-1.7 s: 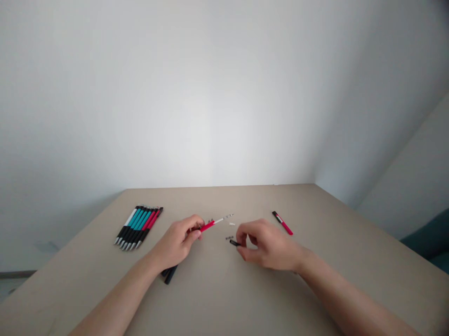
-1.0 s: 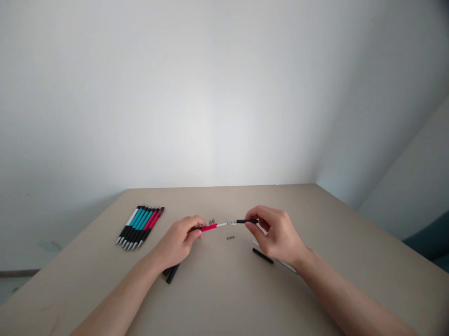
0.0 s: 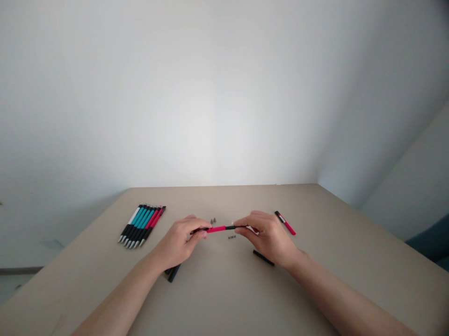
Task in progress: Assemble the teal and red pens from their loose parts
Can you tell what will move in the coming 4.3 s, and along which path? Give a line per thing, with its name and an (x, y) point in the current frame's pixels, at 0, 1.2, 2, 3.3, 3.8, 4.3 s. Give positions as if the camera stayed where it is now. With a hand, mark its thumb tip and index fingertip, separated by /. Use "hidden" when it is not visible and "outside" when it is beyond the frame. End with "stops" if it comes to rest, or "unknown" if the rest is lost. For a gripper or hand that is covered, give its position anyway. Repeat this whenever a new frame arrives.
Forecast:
red pen barrel with refill: (215, 230) (217, 229) (205, 237) stops
black pen lower barrel tube: (235, 227) (236, 227) (223, 233) (220, 234) stops
left hand: (205, 231)/(212, 230) (206, 231)/(213, 229) (213, 235)/(216, 240) (211, 237)/(213, 237) stops
right hand: (236, 228)/(234, 227) (236, 229)/(234, 231) (219, 235)/(218, 235) (226, 236)/(227, 242) (225, 236)/(225, 240) (225, 235)/(228, 244)

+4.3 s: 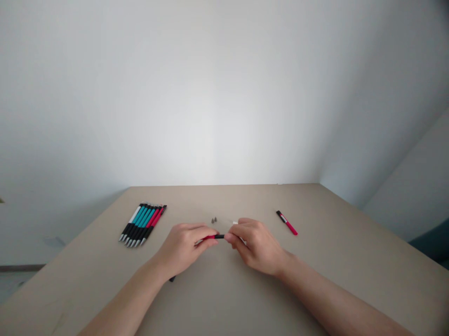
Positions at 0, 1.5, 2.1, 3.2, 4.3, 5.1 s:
red pen barrel with refill: (208, 238) (189, 238) (192, 232) (195, 228) (193, 233) (194, 238)
black pen lower barrel tube: (221, 236) (208, 233) (210, 225) (210, 221) (207, 226) (210, 230)
black rubber grip sleeve: (173, 278) (173, 278) (214, 283) (220, 283) (231, 224) (232, 224)
left hand: (216, 240)/(217, 238) (203, 238)/(191, 254) (207, 227)/(202, 234) (207, 223)/(200, 235) (207, 229)/(203, 234) (208, 232)/(198, 246)
right hand: (227, 236)/(231, 246) (229, 255)/(230, 263) (224, 288)/(212, 281) (225, 284)/(217, 284) (235, 229)/(230, 216) (236, 227)/(231, 222)

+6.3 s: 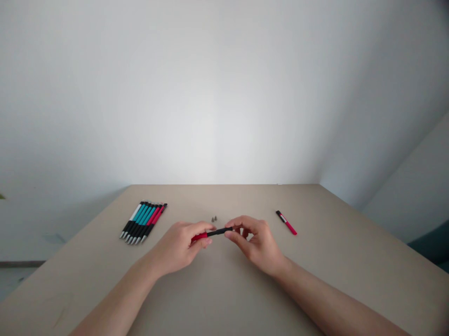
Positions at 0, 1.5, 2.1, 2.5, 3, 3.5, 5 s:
red pen barrel with refill: (199, 237) (202, 242) (204, 243) (204, 243) (201, 237) (203, 227) (201, 234)
black rubber grip sleeve: (224, 231) (222, 240) (219, 242) (218, 243) (218, 234) (213, 223) (213, 230)
left hand: (209, 240)/(215, 235) (210, 245)/(213, 245) (210, 246)/(213, 247) (210, 247)/(213, 247) (214, 238)/(211, 242) (207, 226)/(206, 235) (209, 234)/(219, 228)
right hand: (226, 233)/(225, 231) (225, 242)/(222, 246) (226, 245)/(235, 256) (225, 244)/(238, 257) (245, 209)/(241, 228) (245, 216)/(242, 223) (236, 229)/(230, 234)

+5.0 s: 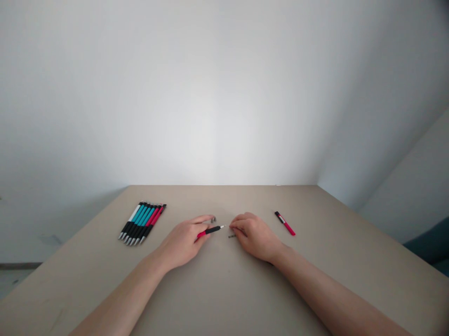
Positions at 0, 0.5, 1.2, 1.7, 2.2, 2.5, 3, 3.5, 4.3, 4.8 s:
black rubber grip sleeve: (213, 230) (212, 229) (216, 234) (217, 238) (213, 233) (211, 232) (211, 232) (213, 231) (217, 231) (218, 232)
silver pen tip cone: (212, 220) (212, 220) (218, 227) (220, 228) (227, 229) (225, 229) (230, 225) (226, 228) (226, 229) hidden
small metal spring: (232, 236) (232, 236) (232, 236) (231, 237) (231, 237) (231, 238) (241, 248) stops
left hand: (208, 234)/(218, 228) (207, 234)/(217, 226) (212, 238)/(223, 231) (213, 242)/(229, 234) (215, 239)/(220, 231) (214, 238)/(218, 230) (214, 235)/(217, 235) (215, 236)/(214, 241) stops
right hand: (235, 229)/(229, 234) (241, 223)/(231, 221) (238, 225)/(227, 224) (229, 232)/(217, 236) (232, 231)/(225, 235) (236, 235)/(223, 235) (233, 226)/(226, 224) (230, 230)/(222, 224) (229, 232)/(220, 230) (226, 233)/(223, 234)

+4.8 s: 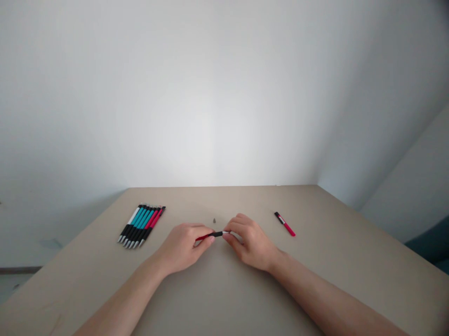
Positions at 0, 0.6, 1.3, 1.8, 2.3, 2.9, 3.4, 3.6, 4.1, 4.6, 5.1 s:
red pen barrel with refill: (203, 237) (204, 238) (206, 230) (210, 221) (210, 218) (211, 221) (211, 220) (212, 221) (210, 222) (210, 220) (207, 219)
black rubber grip sleeve: (217, 234) (218, 235) (222, 226) (226, 221) (227, 220) (227, 222) (227, 222) (229, 224) (227, 226) stops
left hand: (213, 237)/(212, 246) (214, 238)/(213, 246) (212, 234)/(209, 230) (200, 213)/(198, 223) (198, 211)/(197, 221) (196, 212)/(195, 224) (195, 212)/(195, 222) (196, 212)/(196, 223) (196, 212)/(197, 221) (196, 212)/(197, 217) (198, 212)/(193, 210)
right hand: (226, 236)/(222, 236) (226, 235)/(224, 238) (232, 226)/(229, 228) (237, 223)/(234, 224) (237, 222)/(235, 225) (232, 226)/(234, 230) (232, 224)/(238, 235) (229, 228)/(235, 231) (228, 229)/(242, 242) (229, 228)/(240, 242) (230, 231)/(232, 236)

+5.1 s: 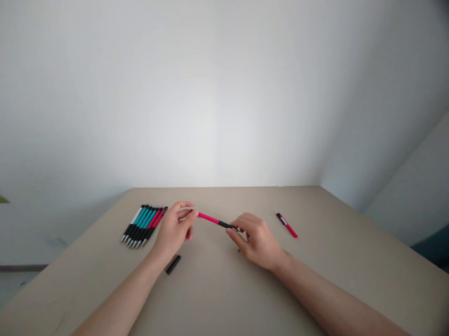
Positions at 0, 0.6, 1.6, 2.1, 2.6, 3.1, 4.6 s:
red pen barrel with refill: (208, 217) (198, 218) hidden hidden (165, 215) (169, 234) (170, 212)
black rubber grip sleeve: (225, 225) (213, 231) (154, 246) (151, 250) (149, 254) (157, 253) hidden
silver pen tip cone: (235, 229) (222, 238) (154, 255) (148, 260) (143, 265) (150, 265) (154, 246)
left hand: (199, 210)/(194, 209) (192, 207)/(185, 206) (157, 203)/(159, 199) (162, 217)/(165, 208) (171, 215)/(168, 205) (173, 217)/(163, 224) (171, 214)/(166, 219)
right hand: (230, 230)/(231, 235) (245, 242)/(227, 237) (242, 234)/(229, 235) stops

